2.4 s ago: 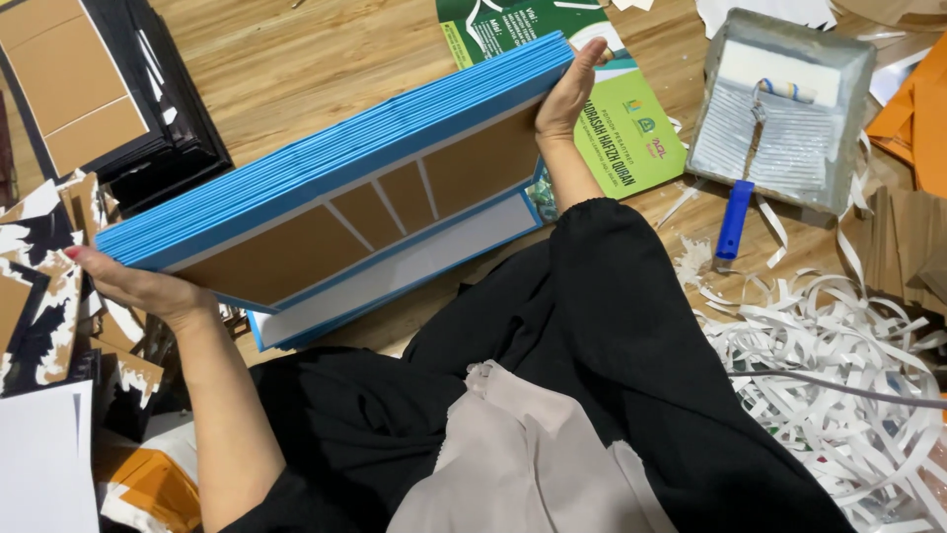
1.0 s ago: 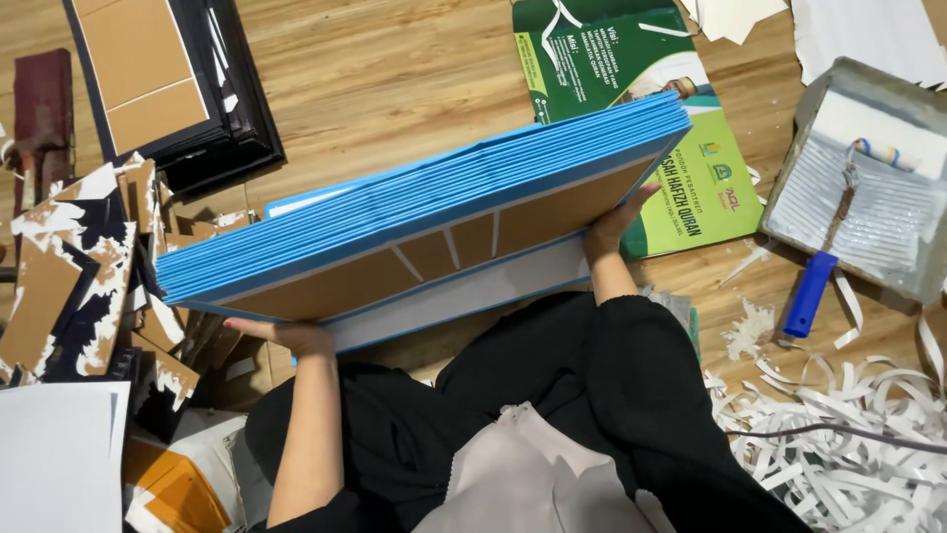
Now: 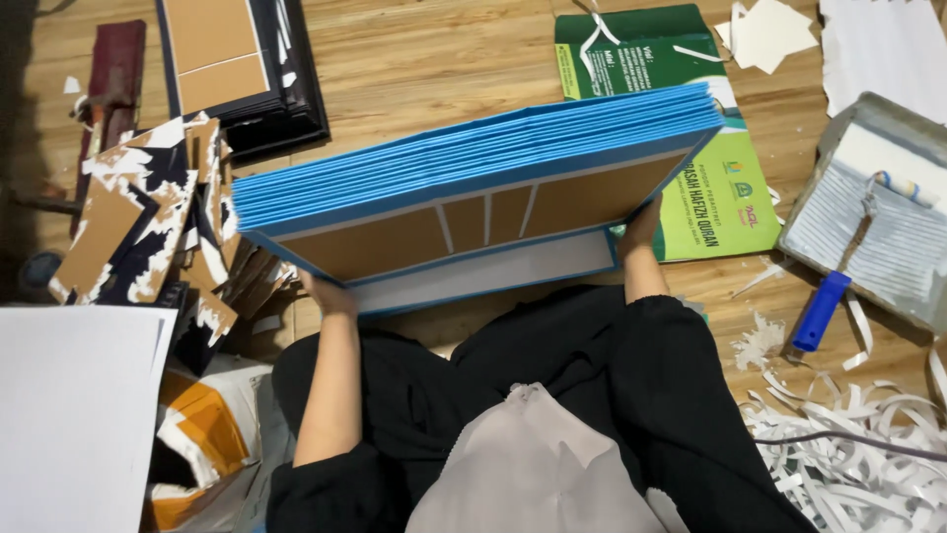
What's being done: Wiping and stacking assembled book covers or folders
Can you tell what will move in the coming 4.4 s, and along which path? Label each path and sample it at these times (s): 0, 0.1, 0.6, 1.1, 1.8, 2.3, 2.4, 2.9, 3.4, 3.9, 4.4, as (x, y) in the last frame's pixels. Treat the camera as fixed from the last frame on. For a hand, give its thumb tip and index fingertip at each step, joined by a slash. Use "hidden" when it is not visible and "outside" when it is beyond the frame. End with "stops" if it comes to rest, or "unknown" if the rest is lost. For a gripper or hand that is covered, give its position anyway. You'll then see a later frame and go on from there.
stack of blue covers with brown cardboard panels: (476, 190) (479, 192) (479, 208) (443, 208) (448, 174) (455, 170) (452, 168) (449, 152) (448, 157) (474, 189) (477, 183)
left hand: (261, 272)/(276, 254) (261, 274)/(276, 255) (263, 274)/(287, 249) (284, 270)/(289, 223) (247, 277)/(250, 240) (172, 292)/(182, 260) (158, 302)/(171, 271) (225, 227)/(232, 214) (271, 221)/(273, 217) (304, 175)/(219, 127) (548, 146)/(533, 110)
right hand: (657, 184)/(636, 175) (661, 184)/(641, 173) (666, 186)/(641, 181) (674, 187)/(641, 176) (678, 153)/(651, 153) (646, 160)/(653, 153) (643, 160)/(648, 156) (649, 148)/(646, 145) (645, 161)/(638, 154) (693, 129)/(733, 95) (543, 170)/(549, 116)

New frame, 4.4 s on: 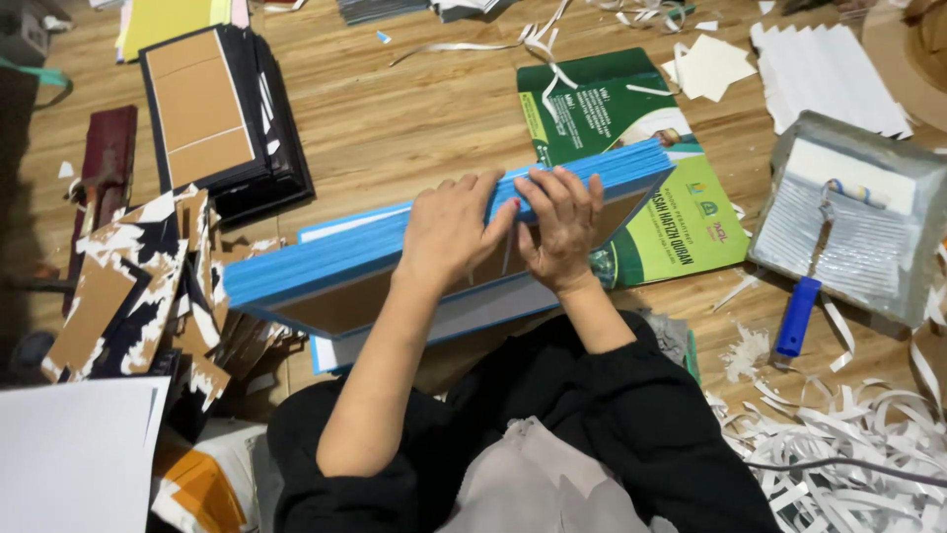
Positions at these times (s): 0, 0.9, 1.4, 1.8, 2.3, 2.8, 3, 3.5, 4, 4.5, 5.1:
stack of blue covers with brown cardboard panels: (456, 243) (442, 225) (438, 223) (440, 225) (442, 229) stops
left hand: (517, 205)/(500, 172) (487, 171)/(486, 149) (491, 165)/(484, 144) (486, 164)/(478, 141) (487, 160)/(481, 143) (485, 168)/(480, 145) (483, 168)/(479, 143) (476, 166)/(479, 142) stops
right hand: (515, 226)/(515, 177) (503, 210)/(514, 170) (503, 209)/(513, 168) (505, 217)/(521, 181) (503, 226)/(528, 188) (491, 223)/(515, 176) (490, 222)/(510, 170) (486, 231)/(517, 182) (488, 219)/(507, 178) stops

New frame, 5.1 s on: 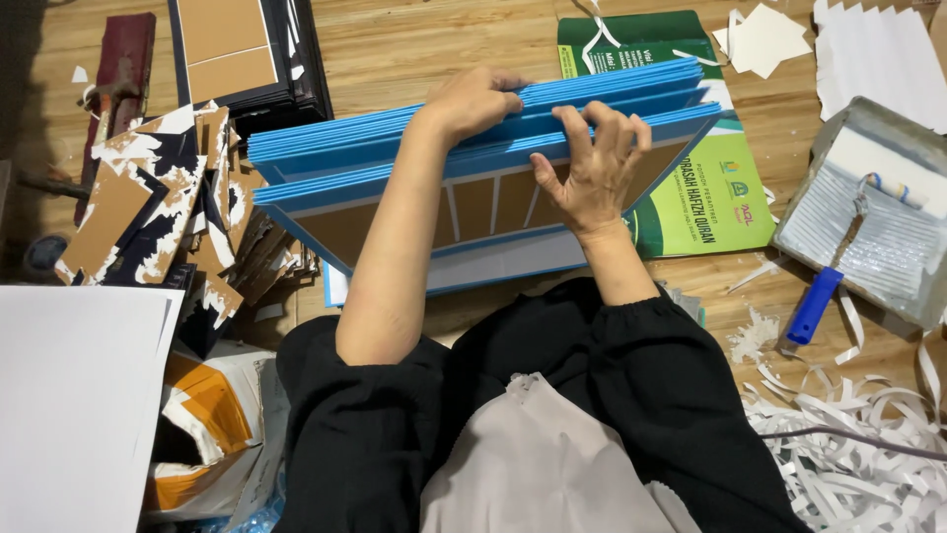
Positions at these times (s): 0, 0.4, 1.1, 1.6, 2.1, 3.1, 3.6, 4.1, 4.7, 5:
stack of blue covers with brown cardboard panels: (481, 169) (480, 166) (481, 167) (479, 166) (480, 163) (482, 163) (481, 165) (483, 161) (489, 186) (499, 186)
left hand: (518, 102)/(532, 82) (517, 104)/(537, 85) (533, 104)/(536, 84) (534, 101)/(534, 87) (516, 95)/(534, 86) (514, 93)/(534, 89) (514, 91)/(528, 85) (544, 111)/(520, 117) (339, 218)/(278, 161) (356, 246)/(319, 219)
right hand: (536, 156)/(560, 113) (532, 153)/(556, 102) (539, 149)/(565, 123) (536, 149)/(563, 120) (533, 146)/(556, 100) (540, 137)/(563, 103) (540, 140)/(560, 109) (537, 127)/(558, 95) (655, 149)/(694, 120) (630, 177)/(652, 152)

